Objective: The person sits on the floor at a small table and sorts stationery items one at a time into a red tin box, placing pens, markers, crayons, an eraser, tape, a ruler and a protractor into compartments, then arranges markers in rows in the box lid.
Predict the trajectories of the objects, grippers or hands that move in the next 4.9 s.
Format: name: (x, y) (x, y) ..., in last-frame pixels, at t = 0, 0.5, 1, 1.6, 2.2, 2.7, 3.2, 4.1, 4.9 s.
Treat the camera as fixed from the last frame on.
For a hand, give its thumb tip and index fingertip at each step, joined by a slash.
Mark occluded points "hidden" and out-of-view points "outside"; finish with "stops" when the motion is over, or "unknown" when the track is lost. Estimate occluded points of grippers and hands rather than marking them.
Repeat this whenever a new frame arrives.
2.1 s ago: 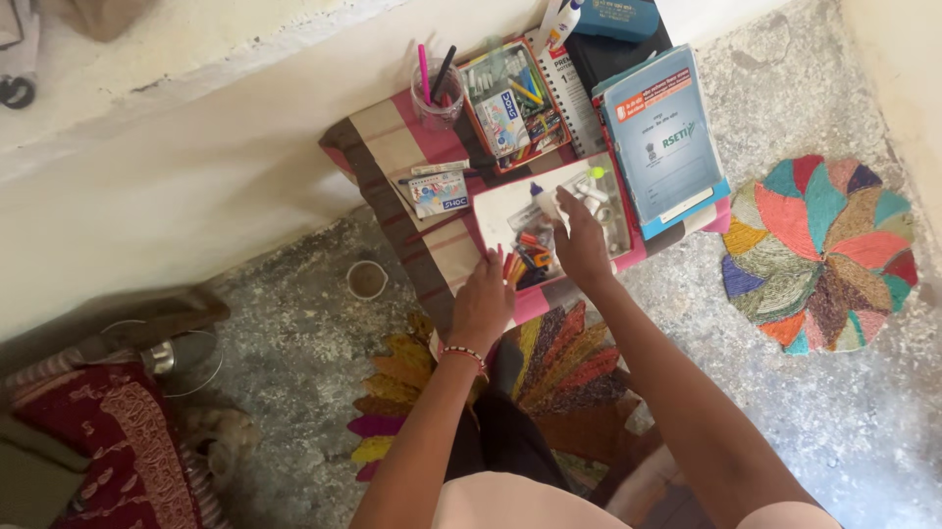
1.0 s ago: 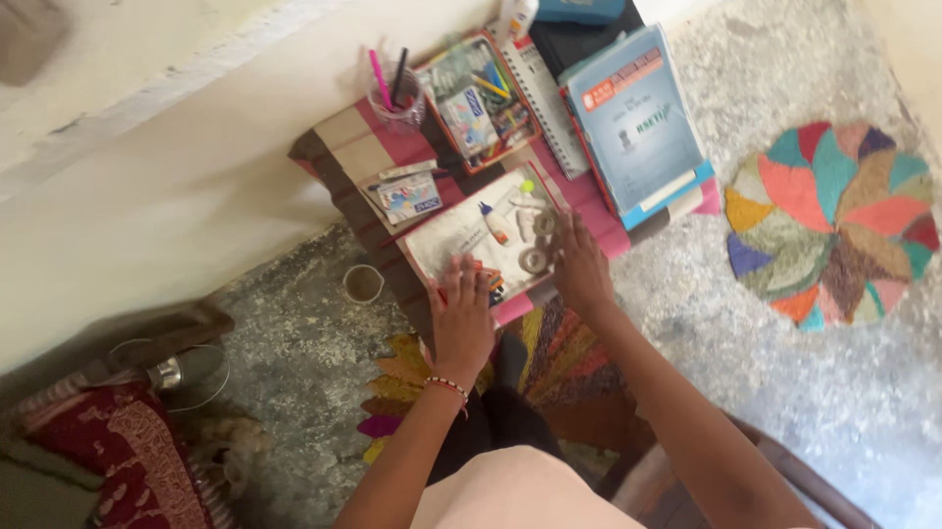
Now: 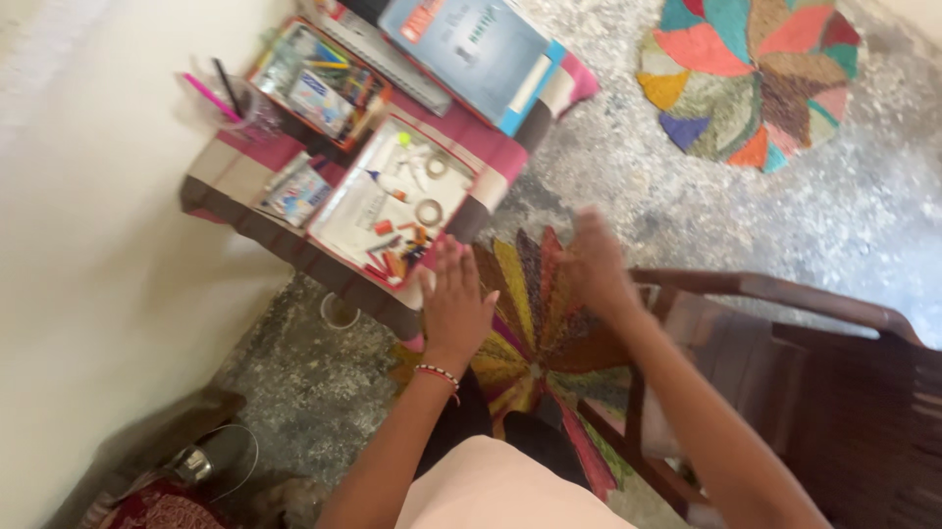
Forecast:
brown plastic chair: (787, 397) (787, 397) (820, 367) (794, 347) (734, 276) (744, 281) (748, 314) stops
left hand: (499, 292)/(464, 245) (628, 394)/(615, 342) (664, 407)/(649, 360) (681, 360)/(663, 312) (658, 326)/(629, 277) (618, 318)/(585, 274) (616, 288)/(583, 244) (450, 213)/(414, 182) (467, 185)/(433, 184)
right hand: (560, 250)/(580, 221) (931, 368)/outside (907, 365)/(923, 368) (917, 359)/(901, 357) (896, 232)/(879, 225) (888, 263)/(867, 245) (906, 304)/(905, 315) (527, 173)/(515, 139) (482, 157)/(450, 150)

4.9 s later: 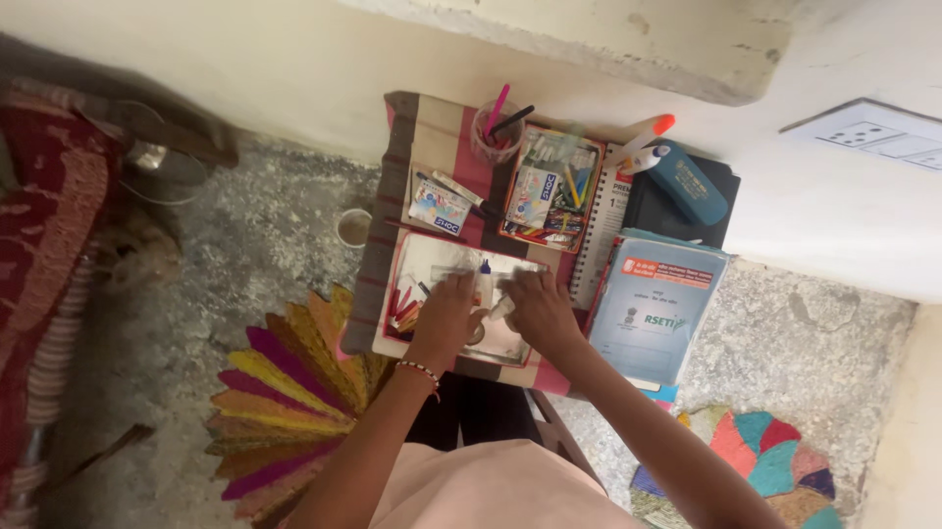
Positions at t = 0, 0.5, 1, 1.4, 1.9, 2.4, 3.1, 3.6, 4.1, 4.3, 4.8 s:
DOMS crayon box: (531, 195) (531, 195) (531, 195) (531, 195) (531, 195) (531, 195) (531, 195) (531, 195) (560, 169) (567, 147) (474, 281)
small glue bottle with blue cap: (483, 284) (486, 272) (498, 264) (506, 258) (500, 239) (500, 239) (505, 256) (509, 269) (491, 317) stops
small white bottle: (502, 307) (510, 305) (518, 304) (526, 302) (527, 281) hidden hidden hidden (543, 316) stops
left hand: (483, 313)/(472, 281) (486, 295)/(489, 267) (502, 283)/(514, 258) (508, 263)/(513, 236) (439, 212)/(429, 188) (453, 168)/(455, 172) (459, 199)/(469, 207) (444, 199)/(456, 205) (424, 186)/(436, 199) (426, 188)/(438, 197) (437, 187)/(449, 194)
right hand: (514, 318)/(509, 286) (524, 305)/(524, 279) (538, 295)/(535, 281) (538, 301)/(542, 264) (530, 273)/(524, 260) (517, 236)/(516, 225) (507, 283)/(499, 266) (532, 281)/(529, 251) (569, 151)/(610, 124) (570, 133)/(609, 97) (481, 242)/(477, 224)

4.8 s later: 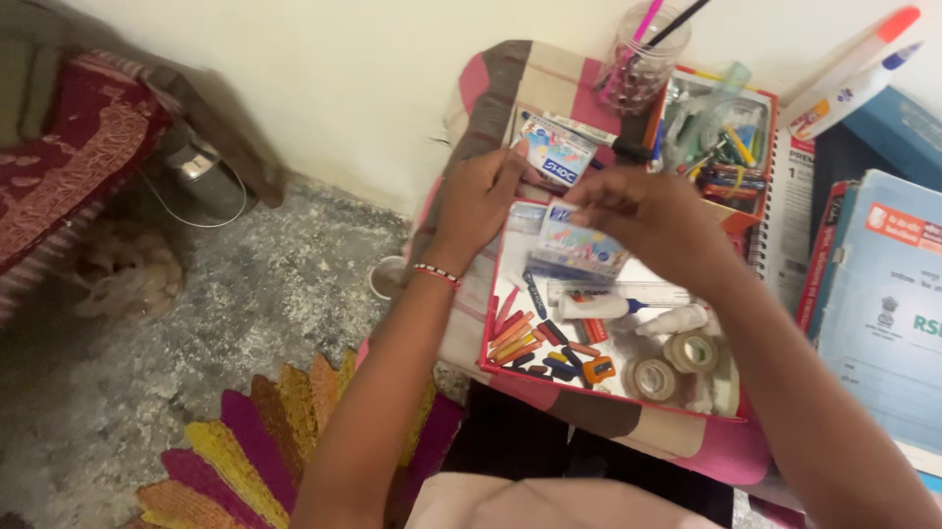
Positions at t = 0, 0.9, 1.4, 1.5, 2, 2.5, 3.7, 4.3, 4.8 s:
DOMS crayon box: (580, 240) (541, 238) (548, 245) (548, 245) (548, 245) hidden hidden hidden hidden
DOMS crayon box: (553, 153) (553, 153) (571, 156) (571, 161) (629, 172) (550, 250) (547, 268) stops
small glue bottle with blue cap: (599, 306) (599, 306) (599, 306) (599, 306) (599, 306) (599, 306) (599, 306) (577, 311) (754, 154)
left hand: (525, 149)/(532, 176) (525, 145)/(528, 160) (574, 168)/(534, 130) (578, 173)/(536, 142) (612, 163)/(616, 155) (554, 97)/(593, 133) (528, 149)/(524, 130) (553, 159)/(555, 153) (594, 230)/(601, 219)
right hand: (578, 216)/(572, 196) (568, 279)/(571, 237) (600, 227)/(609, 216) (607, 226)/(615, 215) (646, 183)/(653, 163) (585, 259)/(602, 218) (649, 209)/(651, 195) (598, 316)/(584, 286) (799, 129)/(761, 143)

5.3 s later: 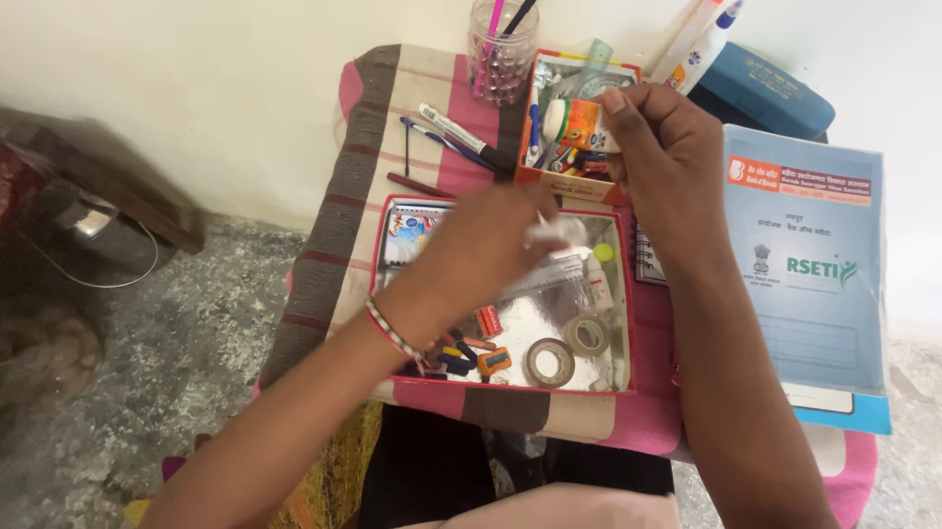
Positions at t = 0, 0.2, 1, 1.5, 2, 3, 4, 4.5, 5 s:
small glue bottle with blue cap: (584, 125) (581, 127) (522, 230) (511, 221) (511, 220) (511, 217) (434, 137) (447, 172) (424, 182)
small white bottle: (556, 232) (522, 214) (488, 231) (485, 223) (489, 208) (496, 176) (389, 111) (440, 148) (407, 163)
clear plastic ruler: (545, 275) (545, 275) (545, 275) (545, 275) (545, 275) (545, 275) (509, 145) (489, 189) hidden
dark DOMS marker pen: (461, 344) (461, 344) (461, 344) (461, 344) (461, 344) (461, 344) (461, 344) (461, 344) (394, 313)
left hand: (560, 248)/(542, 225) (533, 228)/(521, 214) (496, 248)/(493, 221) (497, 236)/(484, 211) (523, 228)/(527, 213) (520, 185)/(514, 161) (419, 108)/(425, 109) (460, 159)/(458, 133) (411, 264)/(418, 267)
right hand: (613, 96)/(599, 118) (600, 100)/(592, 119) (547, 237)/(549, 236) (544, 274)/(541, 252) (550, 281)/(551, 268) (555, 230)/(550, 213) (558, 159)/(551, 137) (530, 192)/(516, 182) (450, 306)/(460, 287)

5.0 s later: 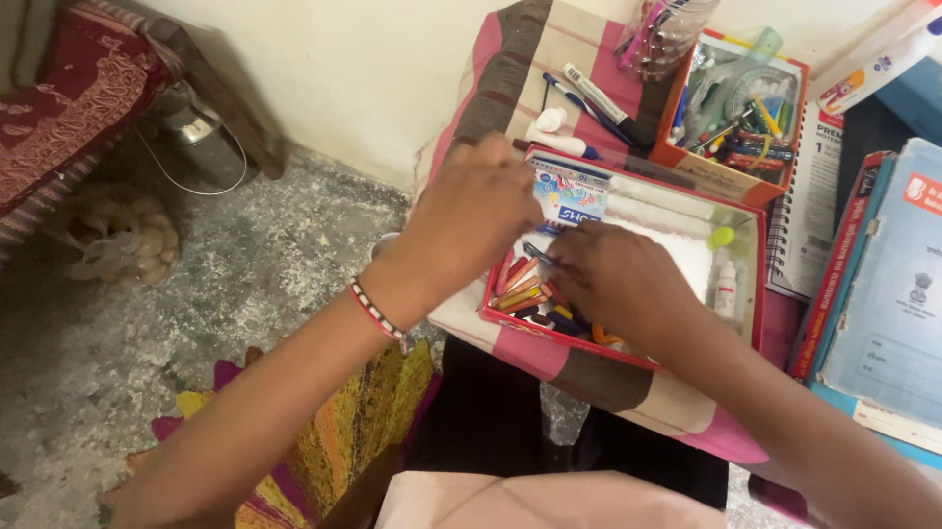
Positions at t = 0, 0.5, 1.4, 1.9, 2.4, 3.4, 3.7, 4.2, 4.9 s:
dark DOMS marker pen: (542, 257) (569, 275) hidden hidden hidden hidden hidden hidden hidden
bunch of red and yellow crayons: (520, 287) (520, 287) (518, 285) (542, 297) (529, 285) (519, 282) hidden hidden hidden
left hand: (517, 224)/(521, 228) (533, 235)/(536, 235) (518, 196)/(522, 167) (518, 282)/(511, 272) (511, 269)/(504, 270) (510, 246)/(511, 252) (534, 299)/(533, 285) (563, 318)/(557, 302) (570, 323)/(569, 307)
right hand: (548, 273)/(558, 258) (578, 296)/(585, 279) (539, 293)/(517, 264) (559, 303)/(545, 287) (552, 309)/(537, 273) (543, 311)/(537, 287) (600, 287)/(598, 269) (600, 305)/(597, 277) (614, 321)/(612, 304)

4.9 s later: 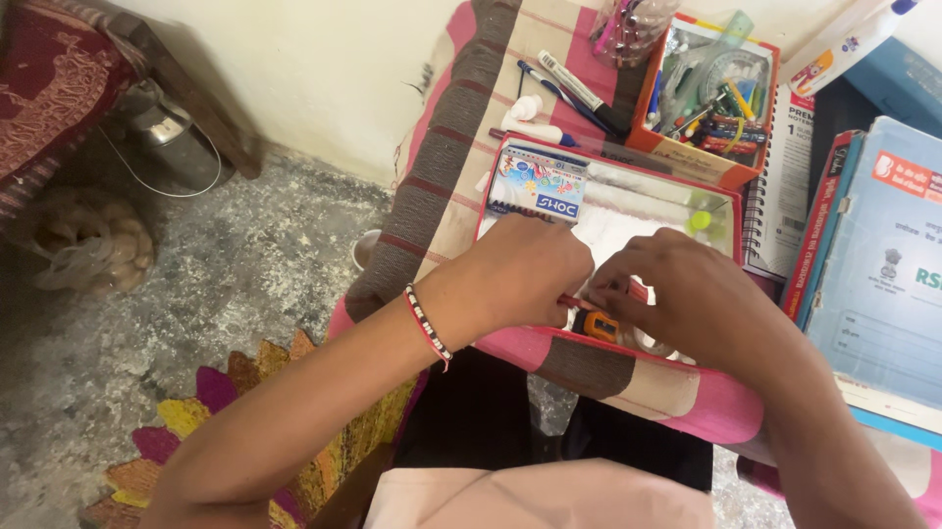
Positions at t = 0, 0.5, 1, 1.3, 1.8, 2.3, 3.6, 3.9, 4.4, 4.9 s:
short black crayon piece: (659, 232) (659, 232) (659, 232) (659, 232) (659, 232) (659, 232) (659, 232) (659, 232) (649, 224) (551, 259)
left hand: (557, 311)/(555, 294) (574, 291)/(565, 283) (498, 266)/(494, 262) (508, 268)/(500, 262) (551, 310)/(547, 295) (549, 277)/(553, 279) (493, 237)/(491, 231) (503, 221)/(508, 213) (488, 258)/(488, 266) (503, 222)/(511, 228)
right hand: (600, 306)/(597, 290) (586, 301)/(591, 281) (584, 297)/(591, 284) (619, 268)/(612, 256) (600, 311)/(589, 298) (605, 314)/(595, 296) (527, 263)/(511, 236) (516, 267)/(505, 247) (659, 226)/(659, 218) (564, 263)/(550, 248)

